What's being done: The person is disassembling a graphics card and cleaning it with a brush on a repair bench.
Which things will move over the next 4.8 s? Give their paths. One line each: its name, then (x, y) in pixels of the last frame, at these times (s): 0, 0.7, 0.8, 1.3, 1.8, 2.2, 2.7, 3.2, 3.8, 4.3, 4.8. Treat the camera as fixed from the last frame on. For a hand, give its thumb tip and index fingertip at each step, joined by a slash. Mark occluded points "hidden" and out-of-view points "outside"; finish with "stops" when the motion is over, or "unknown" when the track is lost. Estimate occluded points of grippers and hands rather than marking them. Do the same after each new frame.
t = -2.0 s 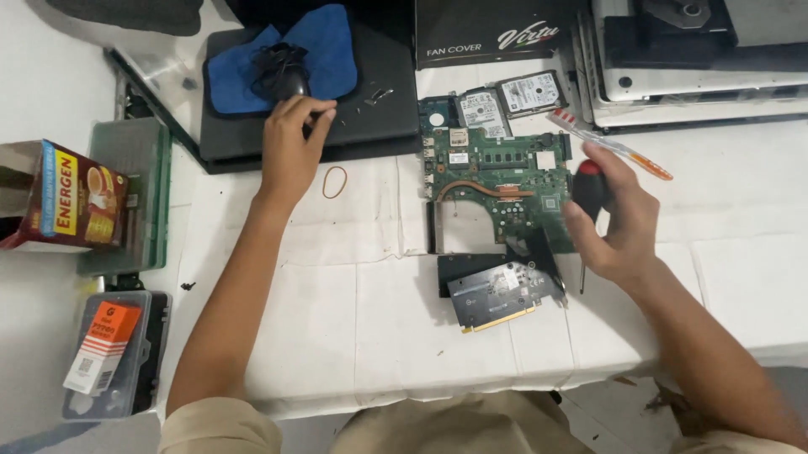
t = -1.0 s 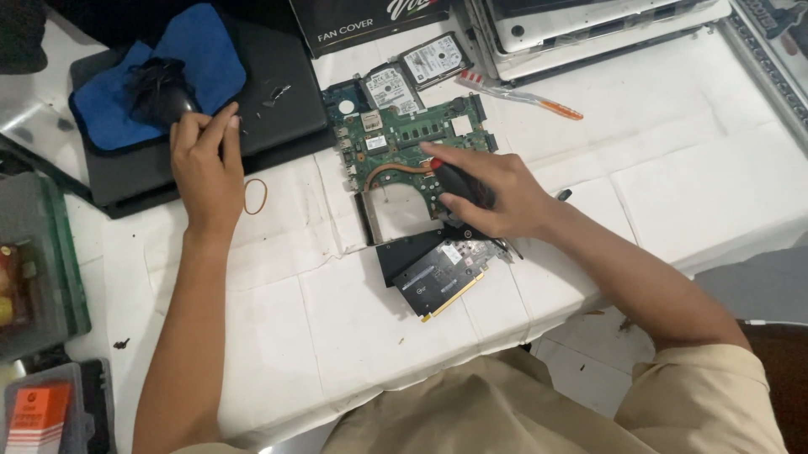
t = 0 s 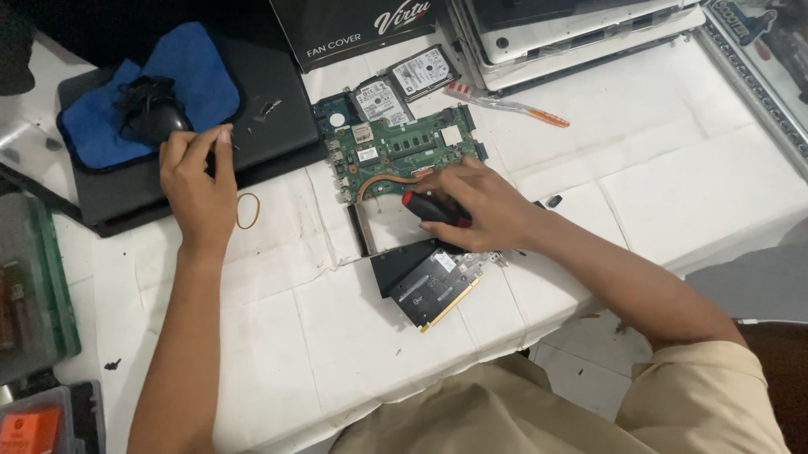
black and red screwdriver: (441, 211) (439, 203) (441, 194) (476, 157) (463, 171) stops
black graphics card: (434, 288) (434, 288) (434, 288) (442, 274) (440, 260) (390, 222) (374, 254) (366, 256) (362, 255) (362, 252) (352, 246)
orange and clear toothbrush: (509, 107) (509, 107) (509, 107) (509, 107) (509, 107) (515, 111) (436, 281) (421, 264) (393, 294) (410, 284) (400, 233)
left hand: (221, 134)/(230, 129) (222, 134)/(230, 129) (221, 134)/(226, 125) (427, 315)/(414, 250) (430, 292)/(426, 251) (349, 261)/(354, 251) (387, 296)/(378, 252) (331, 281)/(358, 225) (303, 286)/(349, 226) (299, 281)/(349, 224) (282, 275)/(337, 214)
right hand: (419, 225)/(414, 190) (424, 211)/(417, 177) (427, 203)/(421, 169) (460, 165)/(451, 128) (477, 149)/(466, 125) (536, 123)/(540, 117) (461, 281)/(469, 276) (435, 272)/(458, 269) (405, 292)/(438, 282) (422, 285)/(449, 269) (405, 246)/(445, 226)

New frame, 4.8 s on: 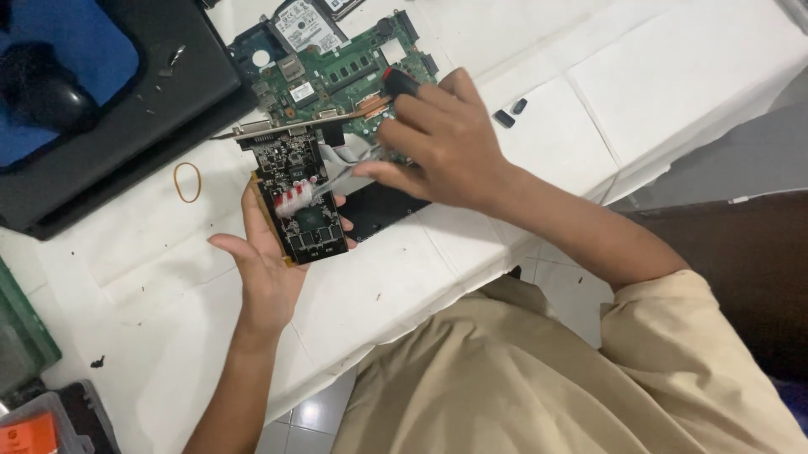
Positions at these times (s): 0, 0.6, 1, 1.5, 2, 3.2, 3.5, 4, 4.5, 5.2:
black graphics card: (299, 195) (302, 181) (307, 188) (311, 187) (318, 182) (308, 185) (295, 184) (274, 184) (280, 175) (287, 173)
orange and clear toothbrush: (347, 172) (336, 178) (340, 140) (360, 170) (359, 170) (354, 163) (363, 179) (356, 147) (353, 126) (351, 171)
left hand: (215, 240)/(275, 164) (327, 230)/(279, 155) (324, 229)/(278, 159) (323, 242)/(294, 161) (340, 243)/(301, 161) (325, 232)/(290, 159) (323, 232)/(273, 150) (316, 236)/(246, 154) (217, 189)/(277, 137) (202, 195)/(270, 141)
right hand: (350, 184)/(393, 154) (333, 179)/(368, 129) (348, 161)/(397, 119) (369, 164)/(400, 124) (365, 150)/(400, 120) (366, 160)/(404, 121) (377, 161)/(401, 133) (372, 140)/(385, 115) (370, 139)/(380, 121) (365, 172)/(372, 151)

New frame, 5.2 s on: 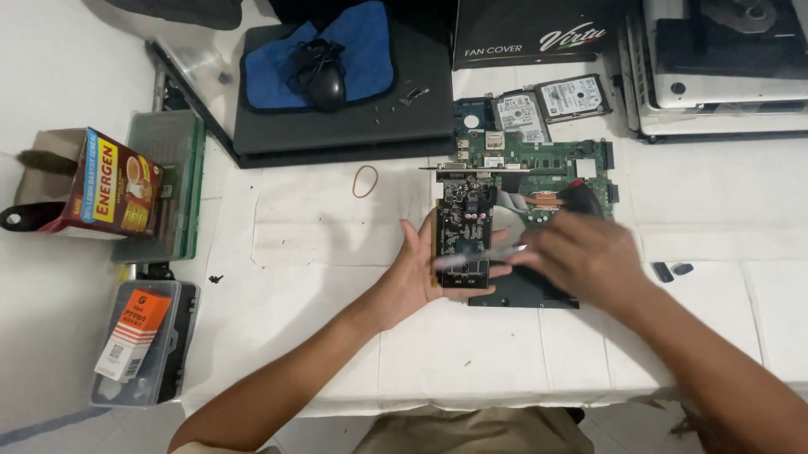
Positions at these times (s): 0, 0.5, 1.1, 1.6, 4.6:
black graphics card: (465, 231) (454, 250) (448, 263) (456, 274) (454, 265)
orange and clear toothbrush: (505, 252) (503, 254) (526, 217) (521, 226) (531, 252)
left hand: (405, 218)/(464, 199) (470, 277)/(462, 200) (473, 288)/(480, 244) (473, 298)/(491, 250) (472, 264)/(484, 235)
right hand: (514, 259)/(527, 245) (517, 257)/(533, 242) (538, 236)/(551, 227) (534, 246)/(549, 236) (771, 442)/(786, 419)

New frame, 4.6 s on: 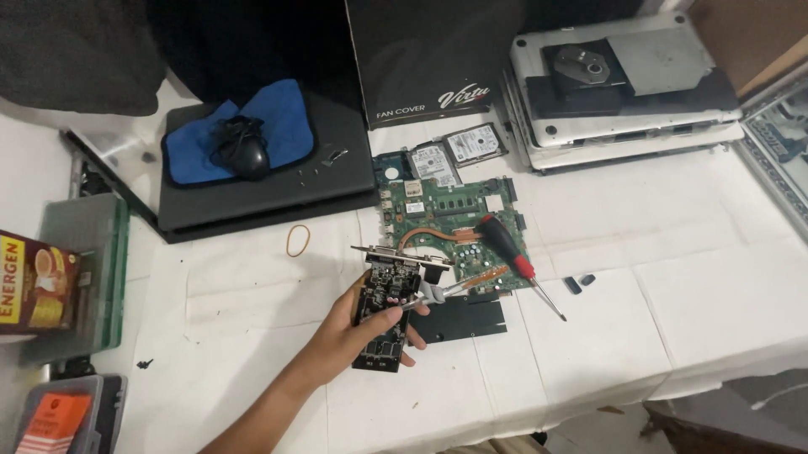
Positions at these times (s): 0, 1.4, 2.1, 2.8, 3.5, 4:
black graphics card: (385, 311) (366, 289) (383, 298) (389, 320) (391, 315) (384, 316)
orange and clear toothbrush: (452, 289) (436, 266) (425, 323) (452, 262) (438, 286) (442, 283)
left hand: (399, 308)/(411, 279) (327, 265)/(390, 251) (350, 274)/(399, 263) (402, 344)/(408, 272) (407, 349)/(413, 276) (400, 322)/(409, 297)
right hand: (678, 428)/(685, 404) (456, 266)/(463, 268) (436, 319)/(452, 317) (473, 245)/(468, 252) (463, 271)/(457, 282) (468, 277)/(477, 273)

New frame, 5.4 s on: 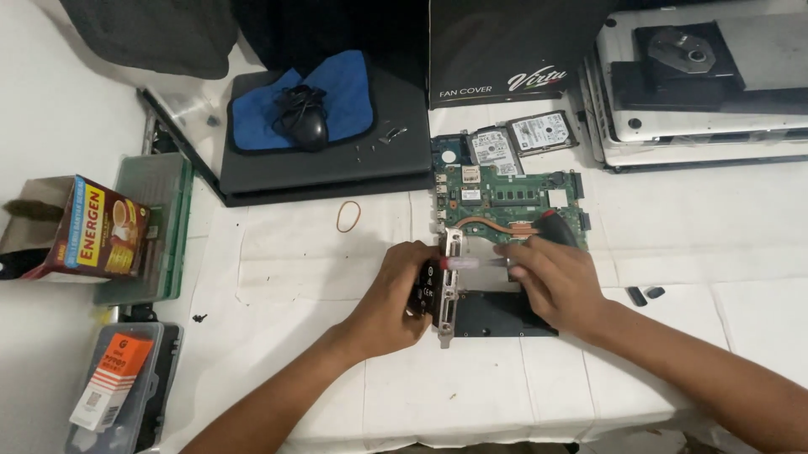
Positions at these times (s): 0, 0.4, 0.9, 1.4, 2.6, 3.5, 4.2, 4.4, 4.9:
orange and clear toothbrush: (502, 262) (491, 309) (500, 268) (505, 260) (489, 300) (491, 312) (506, 248) (494, 298) (500, 271)
left hand: (435, 302)/(442, 262) (431, 313)/(438, 270) (435, 317)/(435, 284) (440, 322)/(436, 277) (449, 318)/(440, 277) (442, 327)/(440, 284) (446, 328)/(441, 281) (441, 322)/(437, 284) (443, 325)/(438, 277)
right hand: (511, 268)/(499, 254) (501, 311)/(492, 293) (521, 270)/(511, 268) (513, 265)/(502, 247) (498, 300)/(493, 289) (500, 314)/(489, 300) (517, 255)/(513, 251) (501, 300)/(494, 290) (514, 268)/(505, 262)

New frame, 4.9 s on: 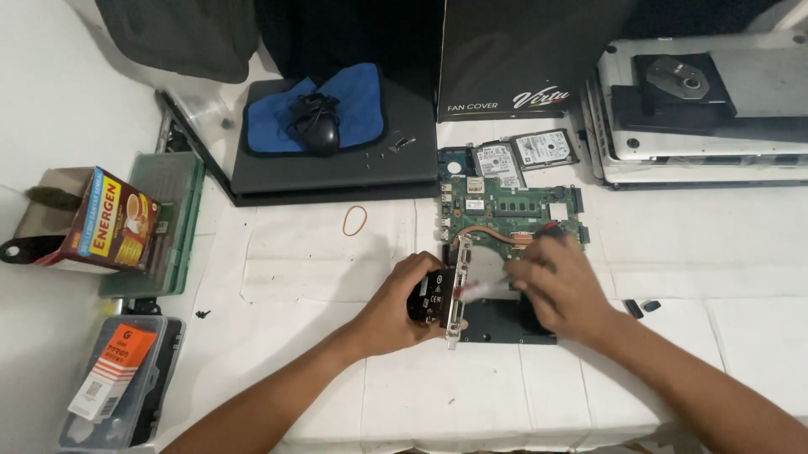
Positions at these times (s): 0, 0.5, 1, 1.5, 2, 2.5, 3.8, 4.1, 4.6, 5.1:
orange and clear toothbrush: (505, 282) (516, 262) (506, 295) (507, 303) (510, 284) (511, 289) (508, 294) (510, 287) (512, 283) (510, 297)
right hand: (518, 280)/(510, 274) (524, 263)/(523, 263) (510, 302)/(506, 283) (510, 308)/(506, 289) (518, 283)/(511, 271) (516, 290)/(510, 279) (511, 303)/(506, 284) (513, 292)/(509, 278) (515, 283)/(510, 275) (517, 300)/(506, 286)

